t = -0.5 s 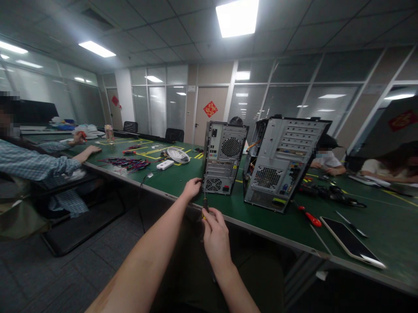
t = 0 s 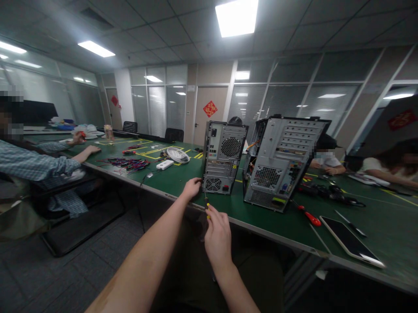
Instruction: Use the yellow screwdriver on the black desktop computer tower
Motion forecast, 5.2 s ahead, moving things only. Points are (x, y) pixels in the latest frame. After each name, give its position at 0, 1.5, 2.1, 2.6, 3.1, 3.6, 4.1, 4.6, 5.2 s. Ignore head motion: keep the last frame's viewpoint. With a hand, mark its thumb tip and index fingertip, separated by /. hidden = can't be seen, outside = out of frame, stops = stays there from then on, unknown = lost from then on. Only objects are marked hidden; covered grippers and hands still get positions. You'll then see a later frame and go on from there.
right hand: (212, 219)/(202, 210) (209, 219)/(204, 210) (208, 218)/(203, 212) (207, 219)/(204, 212) (206, 219)/(203, 215) (210, 222)/(200, 213) (205, 219)/(204, 219) (209, 221)/(201, 212) (205, 220)/(203, 218)

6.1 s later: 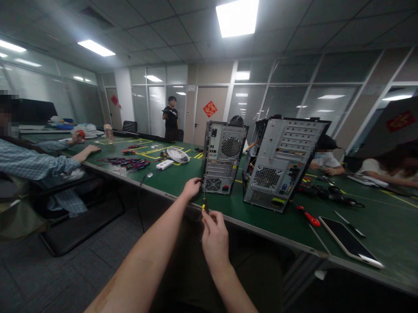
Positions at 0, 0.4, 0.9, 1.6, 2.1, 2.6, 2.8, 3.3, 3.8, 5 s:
right hand: (208, 220)/(200, 211) (207, 221)/(199, 213) (204, 217)/(205, 222) (207, 221)/(201, 212) (206, 222)/(199, 213) (203, 218)/(203, 217) (204, 218)/(201, 212) (205, 221)/(200, 211) (203, 218)/(202, 219) (202, 218)/(202, 215)

